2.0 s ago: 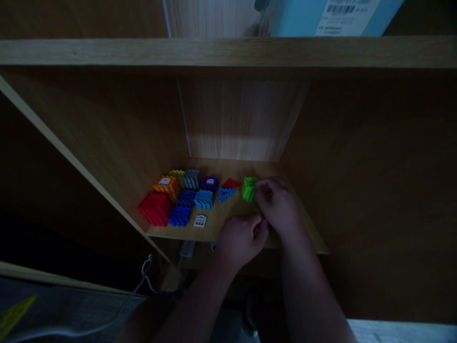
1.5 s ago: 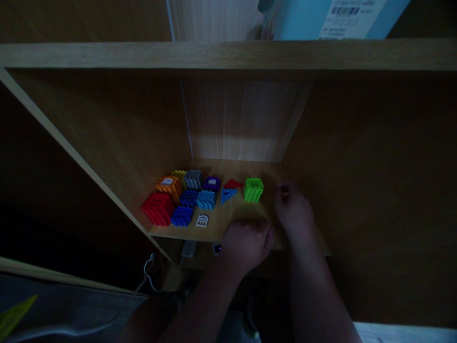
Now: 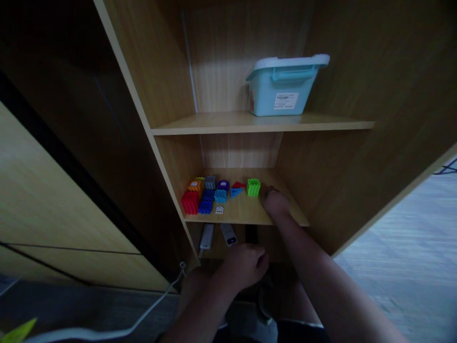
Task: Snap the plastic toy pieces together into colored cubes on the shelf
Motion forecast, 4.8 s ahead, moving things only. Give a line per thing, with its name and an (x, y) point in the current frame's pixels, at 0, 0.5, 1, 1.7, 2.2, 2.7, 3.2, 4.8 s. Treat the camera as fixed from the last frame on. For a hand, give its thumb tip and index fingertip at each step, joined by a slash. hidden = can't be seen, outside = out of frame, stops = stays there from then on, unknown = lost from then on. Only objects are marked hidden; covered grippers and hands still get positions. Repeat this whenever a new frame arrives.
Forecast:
bunch of colorful plastic toy pieces: (216, 194) (216, 194) (216, 194) (216, 193) (218, 191) (221, 188) (224, 188) (235, 183)
left hand: (263, 257)/(260, 262) (214, 236)/(210, 225) (200, 216)/(187, 208) (206, 209)/(195, 198) (211, 198)/(188, 192) (212, 184)/(193, 181) (197, 174)/(198, 176) (226, 163)/(228, 166)
right hand: (266, 193)/(269, 194) (266, 194)/(268, 194) (265, 194)/(268, 194) (265, 193)/(268, 194) (266, 193)/(268, 194) (267, 191)/(268, 192) (256, 188)/(263, 177) (239, 195)/(244, 175)

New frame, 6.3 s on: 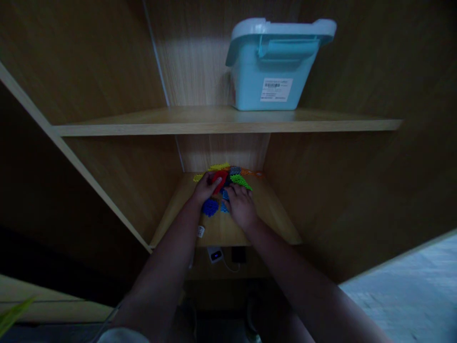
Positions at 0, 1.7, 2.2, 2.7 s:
left hand: (222, 177)/(218, 175) (213, 178)/(211, 174) (212, 174)/(212, 174) (225, 200)/(220, 175)
right hand: (224, 200)/(224, 189) (222, 175)/(221, 174) unknown

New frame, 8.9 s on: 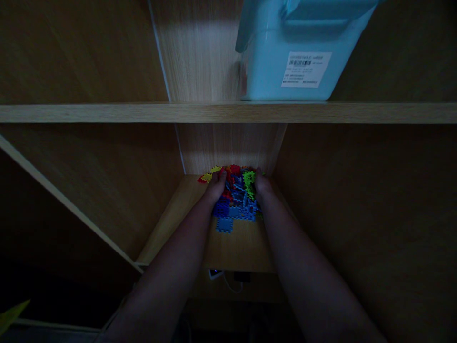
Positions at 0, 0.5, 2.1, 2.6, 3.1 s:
bunch of colorful plastic toy pieces: (235, 192) (236, 193) (234, 204) stops
left hand: (224, 170)/(223, 172) (221, 168)/(226, 172) (211, 167)/(217, 173) (203, 166)/(212, 173) (206, 164)/(214, 171)

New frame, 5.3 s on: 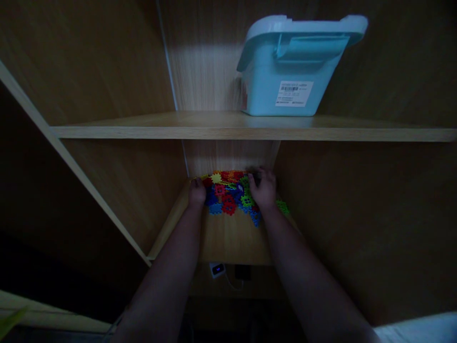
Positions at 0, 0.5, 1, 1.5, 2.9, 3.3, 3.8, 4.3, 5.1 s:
bunch of colorful plastic toy pieces: (231, 193) (242, 193) (249, 192) (248, 191) (247, 197) stops
green square toy piece: hidden hidden hidden hidden (260, 212) (258, 211) (250, 211) (227, 224) (221, 224)
left hand: (205, 181)/(201, 180) (205, 180)/(200, 178) (220, 181)/(222, 185) (223, 183)/(228, 182) (227, 222)/(227, 229) (228, 221)/(227, 228) (226, 220)/(229, 222) (225, 218)/(226, 224) (216, 223)/(217, 225)
right hand: (250, 175)/(254, 169) (207, 215)/(202, 202) (218, 208)/(225, 202) (235, 199)/(239, 197) (266, 219)/(265, 213) (263, 219)/(264, 214) (251, 217)/(257, 210) (226, 234)/(230, 232) (278, 216)/(277, 215)

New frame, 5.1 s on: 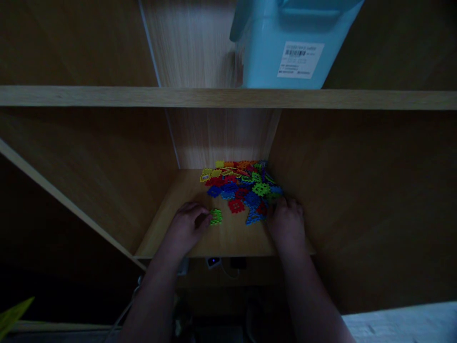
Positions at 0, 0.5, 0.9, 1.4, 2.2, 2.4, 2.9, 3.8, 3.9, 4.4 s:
green window toy piece: hidden hidden (236, 203) (217, 210) (216, 208) (218, 211) (214, 214) stops
left hand: (209, 216)/(211, 218) (206, 212)/(211, 212) (214, 217)/(212, 206) (217, 224)/(213, 204) (215, 222)/(209, 201) (211, 228)/(207, 206) (206, 223)/(208, 213) (205, 223)/(207, 218) stops
right hand: (274, 206)/(273, 205) (274, 202)/(270, 201) (241, 206)/(246, 201) (223, 218)/(224, 206) (223, 219)/(228, 216) (226, 218)/(229, 214) (223, 222)/(224, 216) (220, 223)/(220, 216) stops

